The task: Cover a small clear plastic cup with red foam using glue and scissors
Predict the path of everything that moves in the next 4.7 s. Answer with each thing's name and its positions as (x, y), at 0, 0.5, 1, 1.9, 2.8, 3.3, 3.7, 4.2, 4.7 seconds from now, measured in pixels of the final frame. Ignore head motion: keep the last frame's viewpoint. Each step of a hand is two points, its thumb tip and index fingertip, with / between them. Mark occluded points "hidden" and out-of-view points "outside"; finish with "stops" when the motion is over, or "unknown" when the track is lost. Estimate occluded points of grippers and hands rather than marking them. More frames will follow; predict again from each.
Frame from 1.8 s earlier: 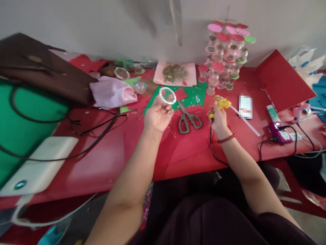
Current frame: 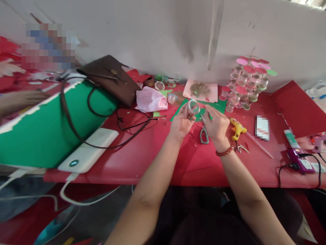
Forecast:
small clear plastic cup: (194, 107) (197, 109) (196, 111) (192, 116) hidden hidden hidden hidden hidden
red foam square: (202, 106) (207, 107) (200, 106) (193, 107) (197, 115) (199, 118) stops
left hand: (189, 107)/(187, 104) (194, 111)/(191, 106) (193, 112)/(191, 106) (188, 112)/(191, 105) (192, 112)/(197, 109) (194, 112)/(198, 110) stops
right hand: (206, 111)/(201, 107) (211, 111)/(208, 108) (204, 114)/(199, 110) (199, 115)/(199, 122) (208, 111)/(207, 110) (208, 114)/(207, 113) stops

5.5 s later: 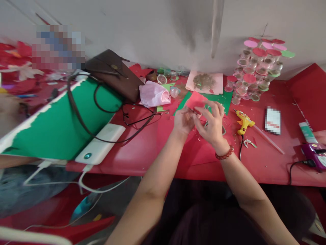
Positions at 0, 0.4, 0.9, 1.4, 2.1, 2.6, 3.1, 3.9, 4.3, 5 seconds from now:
small clear plastic cup: (194, 111) (195, 112) (200, 108) (205, 103) (203, 104) (201, 107) stops
red foam square: (196, 101) (197, 102) (196, 102) (206, 102) (203, 103) (201, 106) stops
left hand: (191, 105)/(189, 106) (190, 105)/(191, 101) (190, 100)/(191, 101) (203, 105)/(197, 101) (209, 108)/(195, 96) (201, 104)/(198, 103) (198, 103)/(196, 102) (201, 107)/(201, 102) (203, 108)/(200, 104) (201, 107)/(198, 100)
right hand: (197, 115)/(195, 108) (200, 114)/(202, 97) (211, 115)/(209, 102) (205, 108)/(206, 104) (207, 108)/(208, 106) (204, 108)/(206, 107) (209, 107)/(210, 109) stops

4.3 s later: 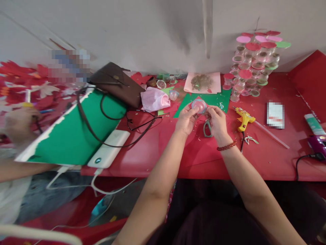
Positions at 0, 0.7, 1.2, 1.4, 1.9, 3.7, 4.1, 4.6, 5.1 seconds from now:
small clear plastic cup: (199, 106) (197, 105) (179, 105) (171, 117) (172, 127) (172, 127) (172, 127) (173, 119) (197, 109)
red foam square: (199, 105) (197, 104) (180, 105) (171, 117) (172, 127) (172, 127) (172, 127) (173, 118) (199, 104)
left hand: (199, 107)/(197, 104) (198, 107)/(195, 101) (174, 98)/(172, 95) (168, 112)/(168, 106) (180, 104)/(177, 96) (177, 104)/(173, 93) (211, 113)/(208, 102) (179, 122)/(178, 114) (196, 106)/(192, 101)
right hand: (207, 107)/(208, 109) (206, 108)/(206, 109) (215, 102)/(212, 110) (209, 105)/(212, 106) (211, 101)/(209, 110) (210, 102)/(207, 111) (222, 100)/(203, 97) (208, 102)/(202, 105) (196, 111)/(197, 106)

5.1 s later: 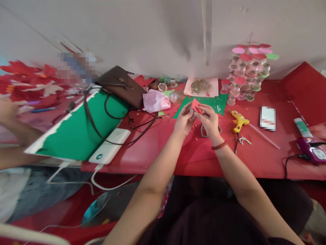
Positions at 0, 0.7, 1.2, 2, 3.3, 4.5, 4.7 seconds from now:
small clear plastic cup: (195, 111) (193, 113) (192, 112) (196, 114) (196, 119) (199, 114) (199, 114)
red foam square: (197, 106) (194, 106) (194, 107) (197, 110) (196, 118) (198, 113) (199, 113)
left hand: (194, 108)/(191, 104) (194, 107)/(190, 106) (191, 105)/(189, 108) (195, 107)/(194, 105) (194, 110)/(194, 113) (196, 113)/(194, 115) (196, 113)/(194, 116)
right hand: (194, 113)/(195, 108) (197, 111)/(195, 113) (197, 110)/(196, 113) (199, 111)/(197, 112) (199, 110)/(201, 116) (200, 108)/(201, 106) (201, 108)/(201, 106)

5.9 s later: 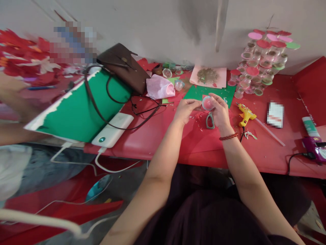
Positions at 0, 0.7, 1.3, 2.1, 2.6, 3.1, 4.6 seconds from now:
right hand: (211, 96)/(208, 95) (212, 97)/(207, 95) (216, 95)/(210, 96) stops

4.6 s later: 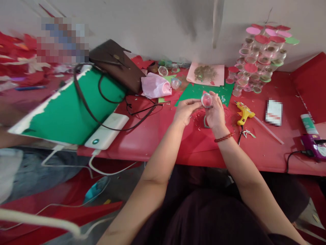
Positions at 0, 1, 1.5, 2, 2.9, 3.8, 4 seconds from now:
small clear plastic cup: (207, 100) (205, 100) (205, 100) (200, 102) stops
red foam square: (207, 99) (205, 98) (205, 98) (200, 101) (199, 99) (197, 96) (198, 96)
left hand: (204, 102)/(202, 102) (201, 102)/(198, 104) (202, 98)/(199, 103) (199, 94)/(197, 104) stops

